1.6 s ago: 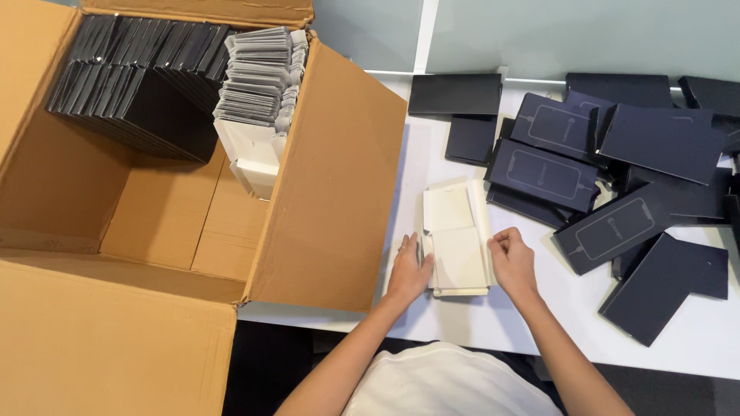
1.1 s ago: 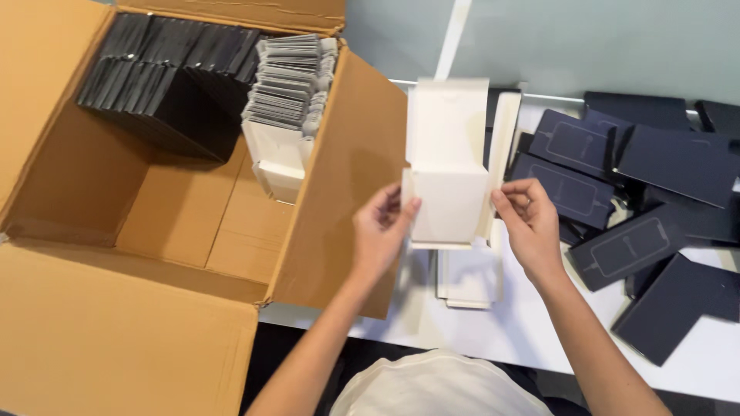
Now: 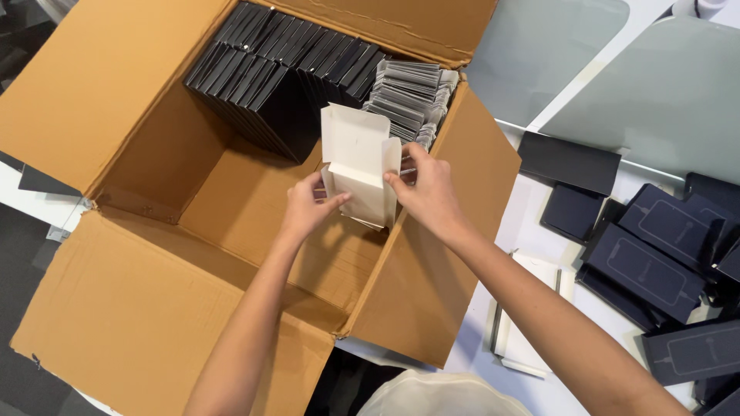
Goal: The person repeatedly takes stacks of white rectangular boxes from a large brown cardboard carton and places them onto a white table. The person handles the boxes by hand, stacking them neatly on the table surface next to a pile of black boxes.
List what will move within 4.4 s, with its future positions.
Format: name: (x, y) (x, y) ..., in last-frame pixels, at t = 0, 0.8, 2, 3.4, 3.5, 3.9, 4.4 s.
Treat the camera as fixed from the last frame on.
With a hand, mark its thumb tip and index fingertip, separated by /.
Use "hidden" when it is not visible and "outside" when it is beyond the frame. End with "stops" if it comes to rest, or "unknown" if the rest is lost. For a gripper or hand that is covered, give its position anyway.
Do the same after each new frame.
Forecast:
white folded cardboard insert: (357, 169) (367, 174) (374, 183) stops
white folded cardboard insert: (523, 324) (523, 324) (523, 324) (523, 324) (523, 324) (546, 312) (581, 282)
left hand: (349, 197)/(335, 175) (361, 184)/(350, 197) (407, 204)/(381, 175) (513, 330)/(508, 320) (509, 326)/(506, 321) (531, 327)/(525, 321) (539, 306)/(530, 296)
right hand: (387, 174)/(396, 157) (396, 173)/(409, 157) (547, 293)/(551, 285) (547, 352)/(573, 329) (546, 352)/(573, 329) (556, 345)/(577, 329) (611, 318)/(608, 309)

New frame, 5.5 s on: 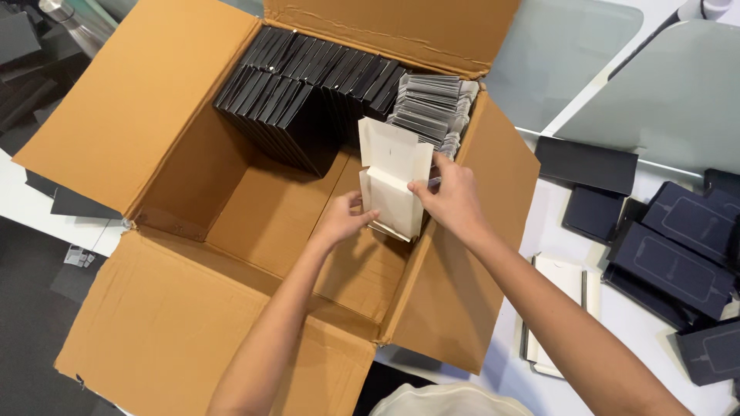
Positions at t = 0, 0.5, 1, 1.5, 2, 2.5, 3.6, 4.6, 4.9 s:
white folded cardboard insert: (392, 180) (386, 179) (393, 186) (393, 192) (398, 186) (398, 187) (405, 198) stops
left hand: (378, 213)/(365, 192) (411, 213)/(351, 178) (407, 223)/(350, 183) (410, 227)/(349, 189) (420, 214)/(360, 166) (418, 213)/(362, 168) (431, 216)/(365, 159) (531, 346)/(526, 307) (532, 322)/(524, 318)
right hand: (412, 183)/(422, 162) (405, 192)/(420, 173) (421, 180)/(439, 164) (433, 186)/(441, 179) (432, 186)/(445, 175) (427, 179)/(436, 168) (575, 275)/(581, 269) (558, 341)/(589, 322) (557, 341)/(586, 323)

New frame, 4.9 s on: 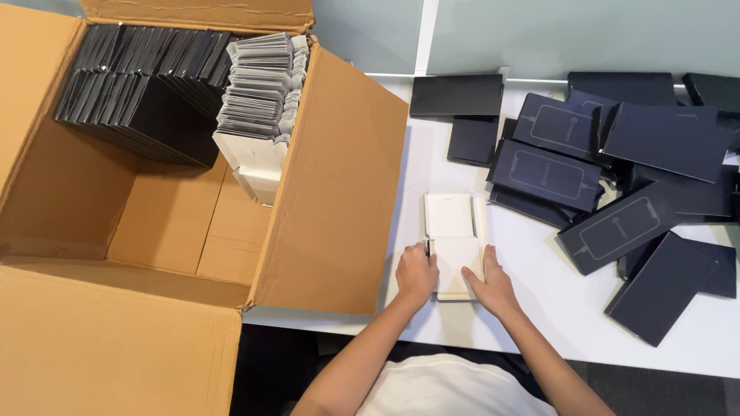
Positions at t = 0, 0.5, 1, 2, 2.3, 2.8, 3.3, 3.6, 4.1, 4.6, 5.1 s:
white folded cardboard insert: (454, 244) (467, 237) (415, 175) (246, 156) (256, 161) (256, 165) (265, 173) (262, 169) (266, 160) (255, 168) (255, 168)
left hand: (433, 258)/(426, 256) (440, 248)/(434, 248) (383, 216)/(369, 188) (241, 176)/(233, 163) (273, 192)/(245, 169) (265, 180)/(244, 175) (270, 190)/(222, 176) (272, 177)/(224, 170) (274, 166)/(227, 164) (273, 174)/(250, 152) (435, 277)/(421, 250)
right hand: (465, 270)/(492, 246) (483, 250)/(504, 237) (455, 197)/(453, 188) (229, 142)/(237, 118) (240, 141)/(250, 122) (248, 150)/(246, 109) (257, 146)/(264, 141) (262, 143)/(264, 140) (257, 142)/(253, 136) (425, 216)/(430, 210) (474, 262)/(495, 246)

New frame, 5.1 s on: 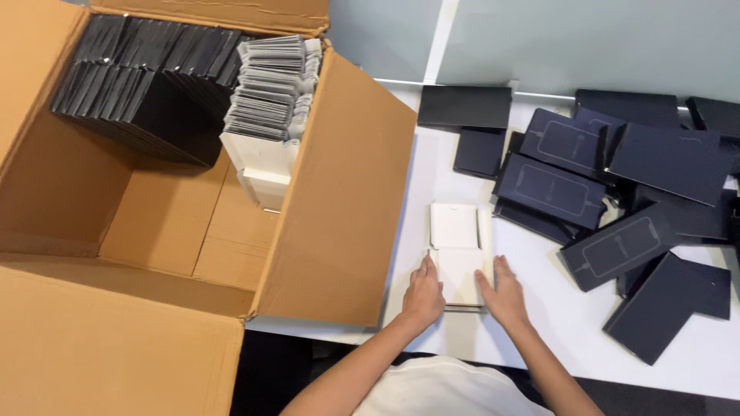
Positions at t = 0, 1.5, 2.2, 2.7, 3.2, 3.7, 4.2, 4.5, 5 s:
white folded cardboard insert: (459, 253) (459, 255) (467, 221) (257, 140) (228, 166) (248, 177) (257, 181) stops
left hand: (440, 286)/(425, 258) (435, 264)/(428, 265) (431, 246)/(425, 241) (196, 164)/(197, 156) (210, 174)/(205, 171) (239, 185)/(233, 187) (249, 199)/(235, 188) (268, 212)/(239, 172) (265, 195)/(239, 177)
right hand: (478, 272)/(499, 256) (486, 261)/(491, 260) (499, 228)/(507, 222) (310, 195)/(313, 159) (232, 167)/(248, 107) (257, 170)/(248, 141) (259, 168)/(252, 141) stops

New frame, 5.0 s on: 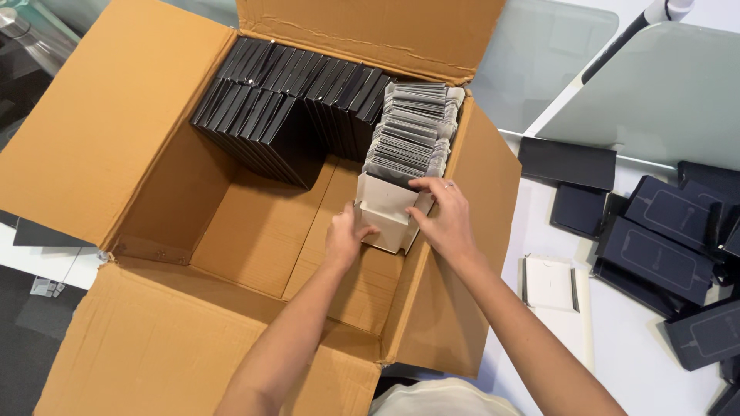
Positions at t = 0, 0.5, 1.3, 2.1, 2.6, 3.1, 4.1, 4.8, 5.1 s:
white folded cardboard insert: (557, 310) (557, 310) (557, 310) (557, 310) (557, 310) (557, 310) (557, 317) (583, 305) (581, 248)
left hand: (378, 230)/(354, 208) (357, 215)/(327, 174) (537, 354)/(519, 305) (549, 359)/(539, 309) (552, 348)/(536, 319) (529, 326)/(526, 328) (553, 332)/(538, 326) (570, 316)/(556, 304) (564, 273)/(536, 240)
right hand: (408, 211)/(414, 183) (453, 244)/(462, 231) (571, 354)/(585, 328) (571, 356)/(577, 324) (571, 357)/(588, 309) (569, 355)/(588, 312) (576, 345)/(590, 310) (620, 315)/(608, 306) (619, 280)/(607, 258)

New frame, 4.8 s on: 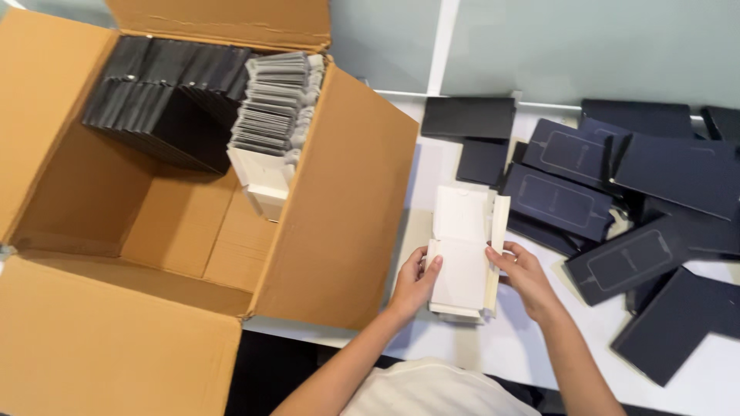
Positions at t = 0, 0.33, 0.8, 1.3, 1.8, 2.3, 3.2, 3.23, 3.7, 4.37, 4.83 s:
white folded cardboard insert: (462, 247) (406, 188) (222, 143) (254, 172) (261, 179) (270, 189) (266, 189) (266, 189) (265, 188) (275, 184) (253, 185)
left hand: (441, 258)/(438, 250) (370, 211)/(361, 188) (185, 156)/(184, 136) (252, 196)/(235, 181) (264, 203)/(252, 192) (272, 209)/(258, 190) (280, 196)/(250, 187) (280, 195)/(250, 186) (278, 192)/(257, 194) (277, 186)/(225, 184) (357, 228)/(338, 200)
right hand: (488, 250)/(489, 245) (434, 212)/(435, 195) (234, 155)/(250, 135) (258, 173)/(267, 160) (244, 171)/(264, 146) (266, 176)/(273, 159) (267, 178)/(282, 175) (267, 178)/(282, 175) (269, 180)/(282, 175) (271, 194)/(282, 183) (468, 274)/(482, 260)

